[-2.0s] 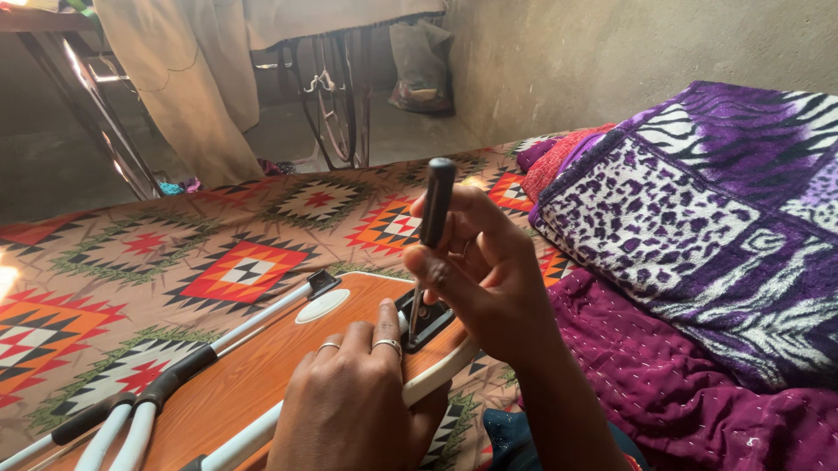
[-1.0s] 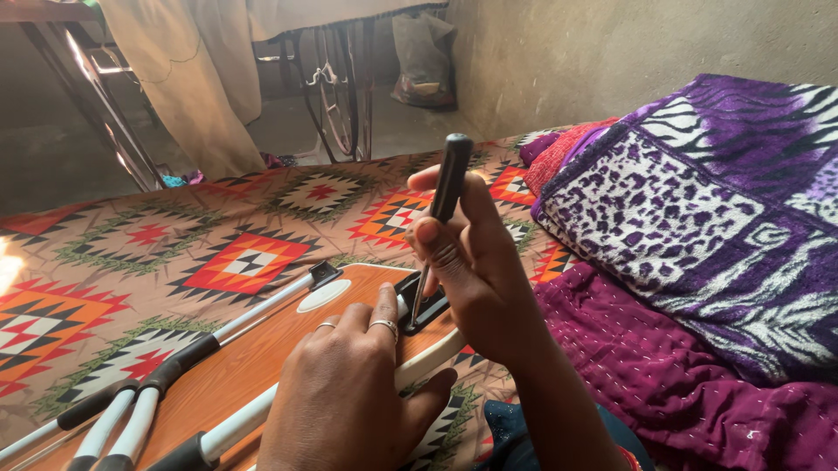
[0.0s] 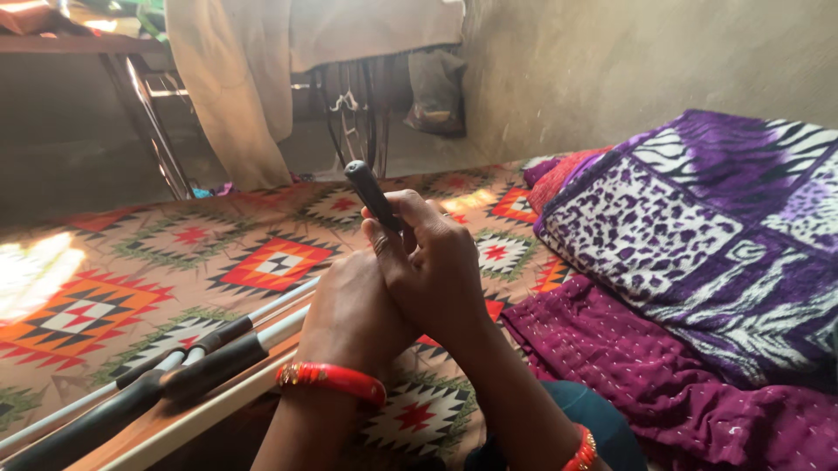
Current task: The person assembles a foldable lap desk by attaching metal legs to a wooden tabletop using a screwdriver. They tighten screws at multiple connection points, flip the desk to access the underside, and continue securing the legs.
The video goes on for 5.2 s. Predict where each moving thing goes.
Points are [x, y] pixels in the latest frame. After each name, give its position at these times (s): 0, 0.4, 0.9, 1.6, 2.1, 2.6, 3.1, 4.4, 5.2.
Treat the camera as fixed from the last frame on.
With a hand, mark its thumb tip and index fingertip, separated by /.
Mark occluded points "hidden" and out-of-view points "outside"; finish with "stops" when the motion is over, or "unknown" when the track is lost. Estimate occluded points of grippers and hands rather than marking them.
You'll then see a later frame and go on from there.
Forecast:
wooden foldable lap desk: [196, 386] [151, 410] [93, 467] [145, 403] [183, 363] [189, 347] [203, 347] [249, 316] [280, 289]
black-handled screwdriver: [381, 212] [372, 175] [383, 202] [370, 276] [334, 316] [279, 383] [294, 377] [317, 336] [279, 372]
left hand: [424, 290]/[414, 283] [353, 319]/[337, 271] [210, 437]/[196, 361] [259, 400]/[251, 364] [254, 410]/[258, 379] [250, 427]/[238, 361] [227, 421]/[227, 410] [192, 459]/[148, 434] [225, 413]/[239, 398]
right hand: [372, 220]/[373, 202] [369, 191]/[381, 184] [370, 213]/[383, 211] [368, 285]/[376, 274] [338, 333]/[355, 331] [296, 389]/[293, 371] [321, 373]/[303, 358] [326, 344]/[317, 331] [290, 381]/[274, 363]

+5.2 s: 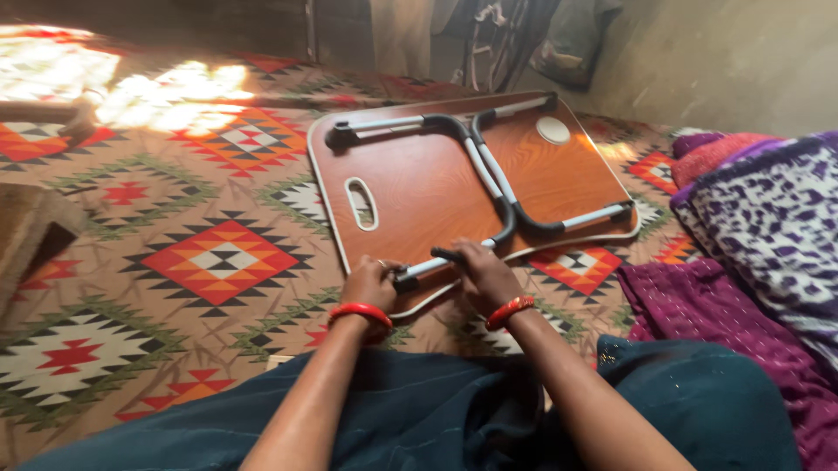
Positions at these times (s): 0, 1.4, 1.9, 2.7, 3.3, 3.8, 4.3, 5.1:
wooden foldable lap desk: [471, 186] [452, 180] [451, 180] [449, 180] [450, 174] [445, 180] [447, 178] hidden
black-handled screwdriver: [449, 255] [449, 270] [444, 270] [422, 273] [419, 274] [416, 276] [437, 274] [430, 276]
left hand: [391, 272]/[401, 265] [393, 306]/[387, 240] unknown
right hand: [457, 265]/[447, 247] [436, 271]/[426, 272] [428, 274]/[417, 271] [434, 275]/[441, 275] [414, 266]/[417, 267] [424, 274]/[441, 282] [438, 280]/[446, 278] [438, 280]/[438, 278]

